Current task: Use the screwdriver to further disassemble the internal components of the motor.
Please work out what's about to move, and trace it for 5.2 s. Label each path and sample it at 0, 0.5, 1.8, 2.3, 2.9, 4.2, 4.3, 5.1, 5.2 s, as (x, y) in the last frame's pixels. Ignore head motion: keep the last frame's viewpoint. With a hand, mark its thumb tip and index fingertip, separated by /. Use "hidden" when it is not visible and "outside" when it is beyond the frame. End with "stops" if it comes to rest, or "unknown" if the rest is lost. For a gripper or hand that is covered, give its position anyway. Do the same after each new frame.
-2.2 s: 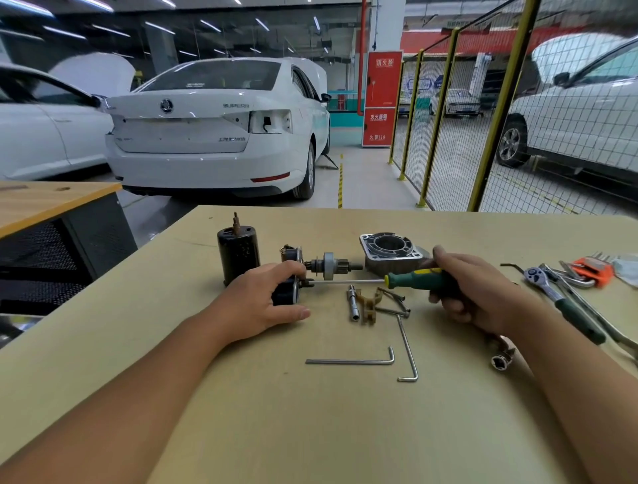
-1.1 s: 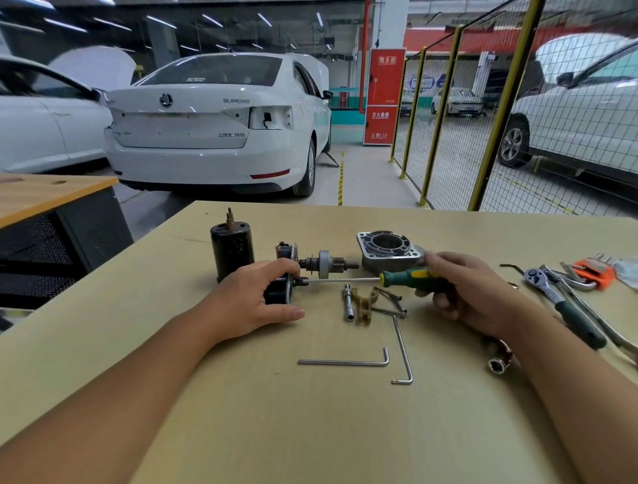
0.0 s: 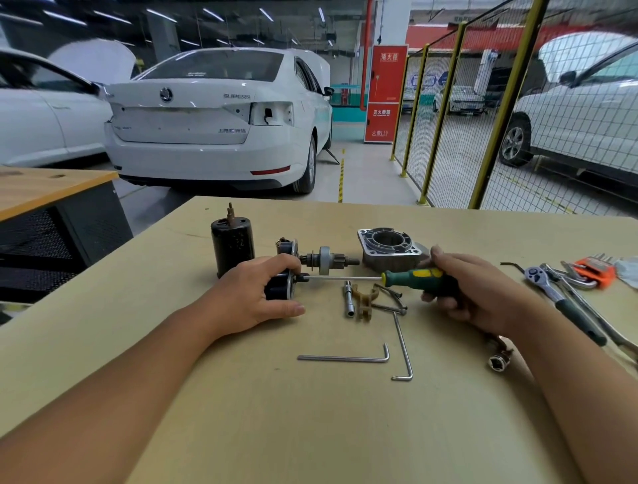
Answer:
right hand: (427, 251)/(417, 267) (423, 276)/(417, 265) (424, 267)/(418, 251) (425, 254)/(412, 264) (423, 282)/(414, 262) (424, 251)/(414, 261) (427, 252)/(416, 263) (423, 267)/(415, 266) (424, 276)/(418, 258)

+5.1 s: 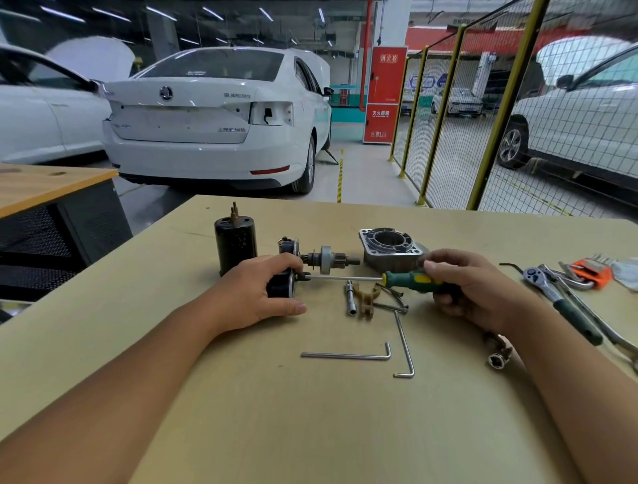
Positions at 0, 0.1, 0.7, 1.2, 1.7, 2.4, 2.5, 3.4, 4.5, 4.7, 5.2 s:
left hand: (306, 307)/(307, 272) (306, 307)/(306, 273) (303, 306)/(306, 249) (304, 305)/(304, 270) stops
right hand: (424, 266)/(416, 266) (425, 275)/(419, 258) (424, 256)/(414, 267) (423, 253)/(414, 271) (426, 255)/(416, 272) (423, 255)/(412, 266) (424, 257)/(415, 269) (424, 269)/(418, 264) (423, 263)/(412, 264) (425, 267)/(415, 268) (425, 272)/(419, 262)

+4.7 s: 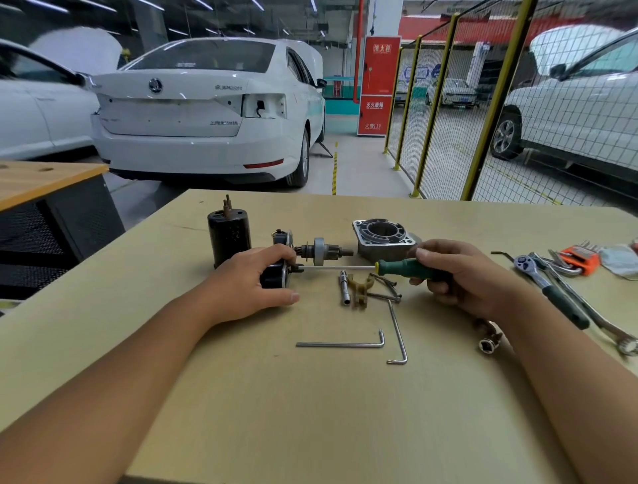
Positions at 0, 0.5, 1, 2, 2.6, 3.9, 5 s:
right hand: (417, 256)/(408, 257) (418, 261)/(412, 252) (417, 270)/(411, 250) (415, 246)/(405, 255) (417, 249)/(409, 255) (414, 259)/(411, 254) (418, 243)/(407, 257)

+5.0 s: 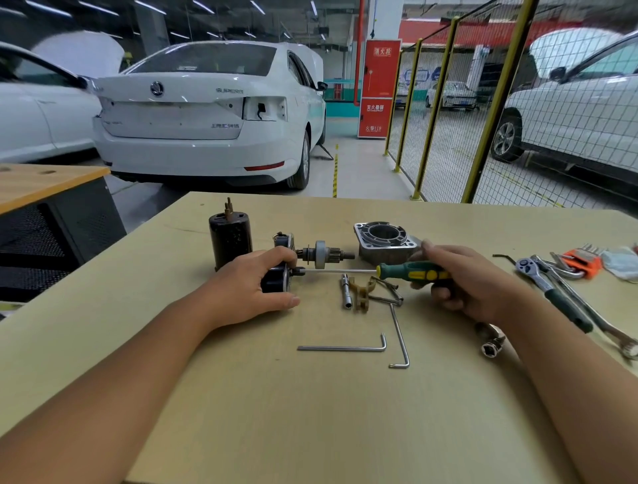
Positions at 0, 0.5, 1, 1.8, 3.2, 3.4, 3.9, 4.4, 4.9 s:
right hand: (419, 246)/(409, 260) (419, 250)/(409, 261) (417, 264)/(413, 258) (418, 252)/(410, 259) (415, 268)/(413, 261) (415, 252)/(406, 261) (414, 255)/(405, 268) (421, 244)/(415, 280) (411, 262)/(409, 281)

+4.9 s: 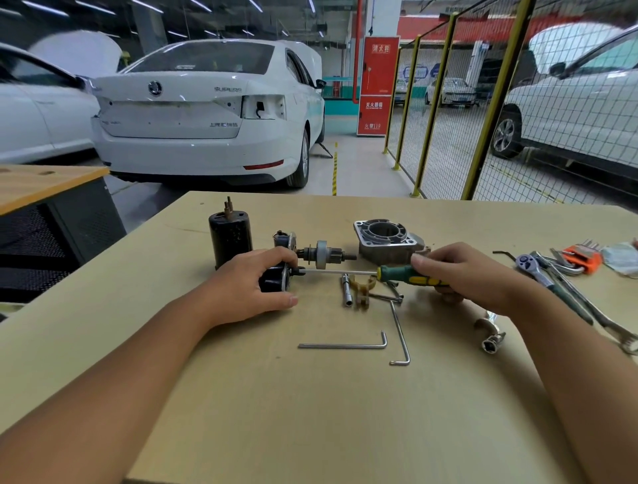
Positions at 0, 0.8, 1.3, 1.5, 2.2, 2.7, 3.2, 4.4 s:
left hand: (298, 298)/(300, 266) (295, 297)/(298, 263) (289, 283)/(298, 272) (290, 285)/(297, 270) (289, 300)/(298, 270) (290, 299)/(298, 265) (292, 301)/(296, 243) (300, 303)/(297, 243)
right hand: (411, 260)/(410, 278) (404, 274)/(408, 285) (398, 284)/(400, 279) (394, 275)/(397, 287) (394, 290)/(398, 290) (386, 289)/(390, 280) (382, 290)/(389, 284) (364, 274)/(378, 280)

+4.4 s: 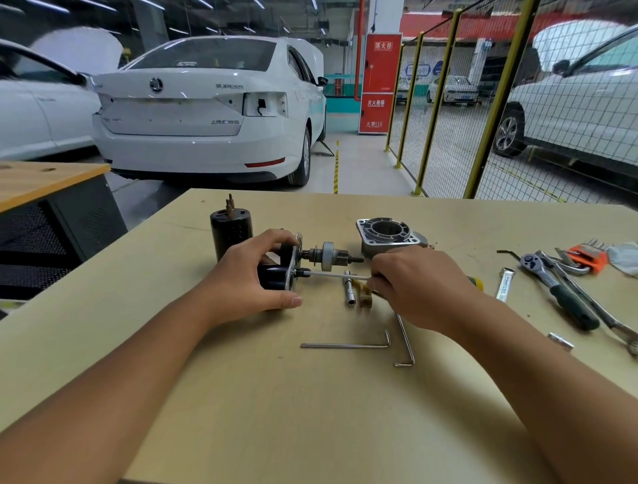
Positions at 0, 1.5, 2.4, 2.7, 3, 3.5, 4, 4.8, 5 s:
green and yellow screwdriver: (401, 280) (403, 282) (406, 284) (403, 291) (406, 285) (397, 293) (408, 289) (402, 288) (400, 272)
left hand: (301, 303)/(300, 242) (309, 302)/(312, 262) (310, 303)/(313, 263) (311, 304)/(315, 264) (312, 304)/(316, 269) (311, 299)/(314, 264) (310, 294)/(314, 258) (310, 286)/(294, 238) (305, 274)/(301, 246)
right hand: (366, 273)/(381, 279) (357, 277)/(363, 274) (354, 280)/(352, 281) (353, 279)/(359, 277) (346, 276)/(354, 282) (331, 283)/(344, 278) (354, 274)/(355, 270) (355, 278)/(364, 291) (363, 261)/(363, 262)

